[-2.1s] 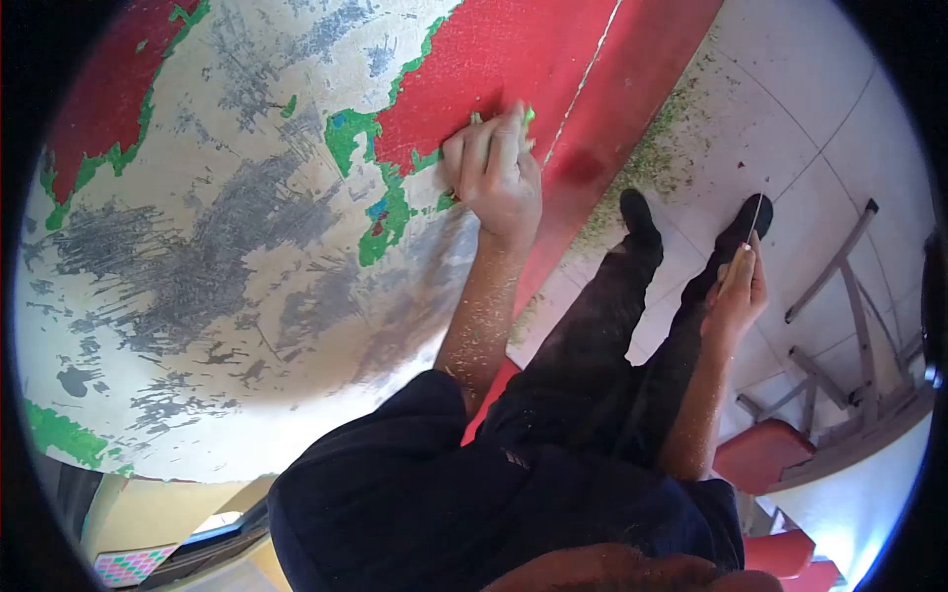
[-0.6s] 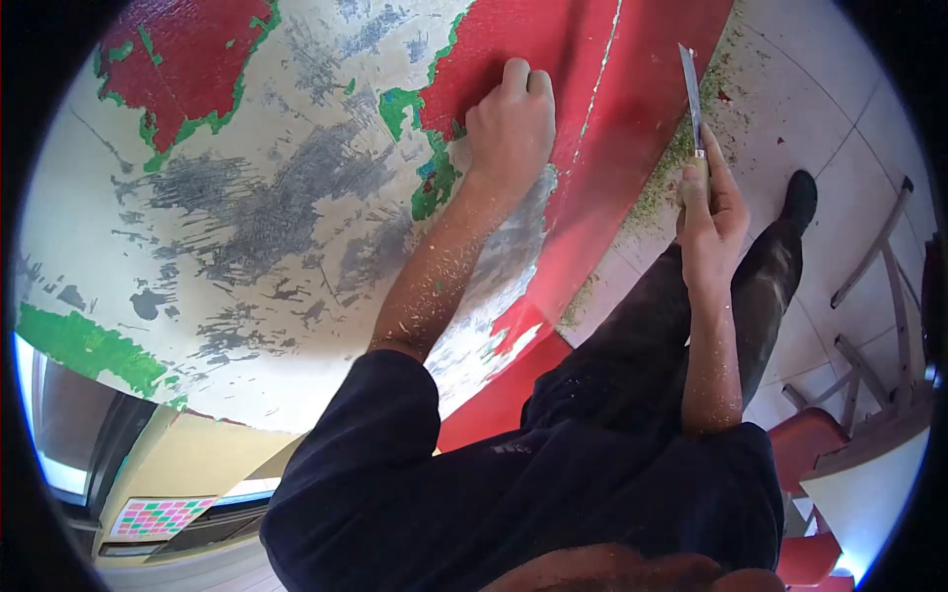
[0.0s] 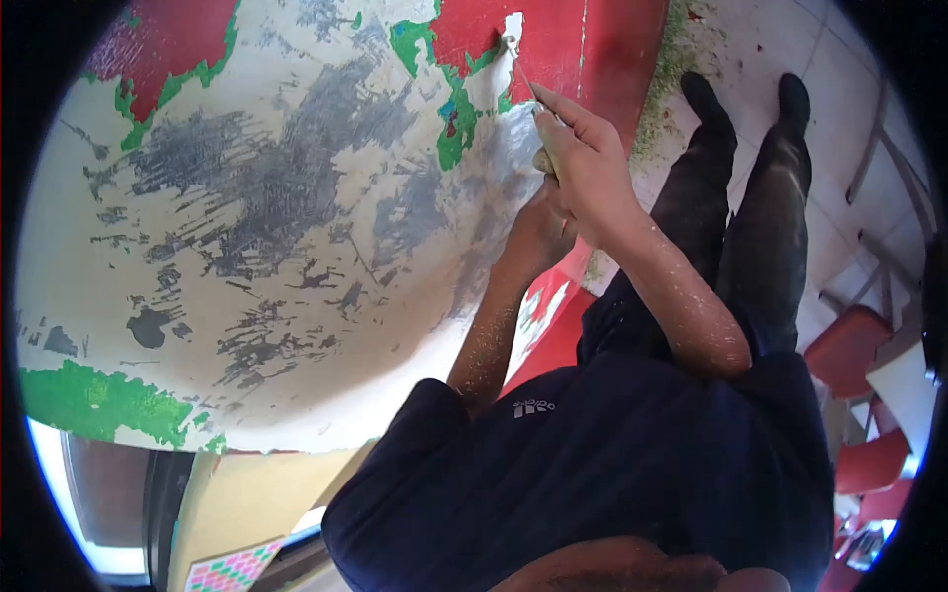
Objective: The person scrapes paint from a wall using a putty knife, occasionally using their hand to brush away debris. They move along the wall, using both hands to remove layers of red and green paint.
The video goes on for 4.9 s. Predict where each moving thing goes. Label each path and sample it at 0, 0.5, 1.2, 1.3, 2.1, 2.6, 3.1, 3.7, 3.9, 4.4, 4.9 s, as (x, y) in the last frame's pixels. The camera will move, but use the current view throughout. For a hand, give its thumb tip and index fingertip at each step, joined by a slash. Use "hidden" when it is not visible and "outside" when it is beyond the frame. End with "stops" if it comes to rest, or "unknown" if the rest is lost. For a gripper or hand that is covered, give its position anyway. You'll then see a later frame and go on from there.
putty knife with pale green handle: (536, 104) (517, 77) (481, 173) (492, 156) (546, 109) (524, 74) (496, 59) (523, 43) (536, 76) (539, 76) (513, 68)
left hand: (584, 218)/(579, 185) (551, 219)/(547, 201) (542, 231)/(536, 197) (546, 231)/(539, 198) (540, 98)/(580, 98) (503, 55)/(545, 60) (479, 31)/(522, 49) (516, 21)/(555, 49) (533, 48)/(564, 69) (536, 50)/(562, 72) (495, 35)/(535, 54)
right hand: (540, 118)/(528, 95) (513, 112)/(509, 92) (493, 176)/(489, 187) (500, 150)/(500, 160) (578, 153)/(561, 114) (569, 108)/(555, 86) (542, 89)/(530, 71) (569, 80)/(557, 61) (582, 107)/(570, 85) (581, 110)/(568, 85) (557, 99)/(546, 79)

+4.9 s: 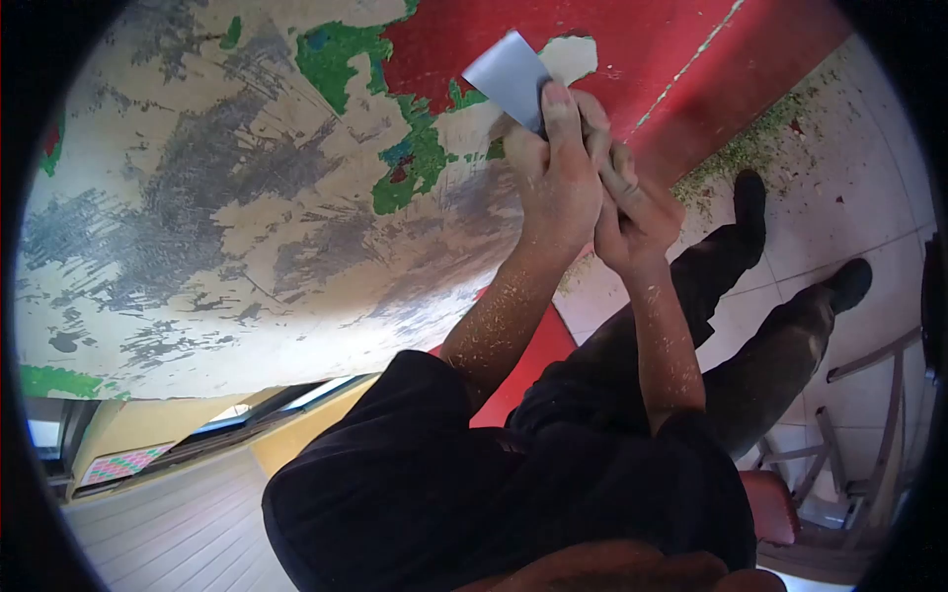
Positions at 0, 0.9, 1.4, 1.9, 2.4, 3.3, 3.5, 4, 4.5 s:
putty knife with pale green handle: (555, 130) (584, 112) (541, 190) (551, 145) (557, 164) (536, 186) (552, 170) (581, 167) (657, 94)
left hand: (553, 79)/(595, 132) (593, 70)/(618, 134) (525, 151)/(570, 177) (539, 103)/(578, 143) (555, 118)/(586, 162) (528, 139)/(581, 168) (545, 123)/(596, 162) (499, 84)/(627, 133) (602, 79)/(670, 92)
right hand: (593, 189)/(592, 162) (604, 188)/(607, 149) (575, 233)/(572, 207) (587, 206)/(584, 187) (598, 218)/(595, 193) (570, 252)/(576, 211) (590, 235)/(593, 200) (645, 269)/(627, 167) (711, 117)/(683, 81)

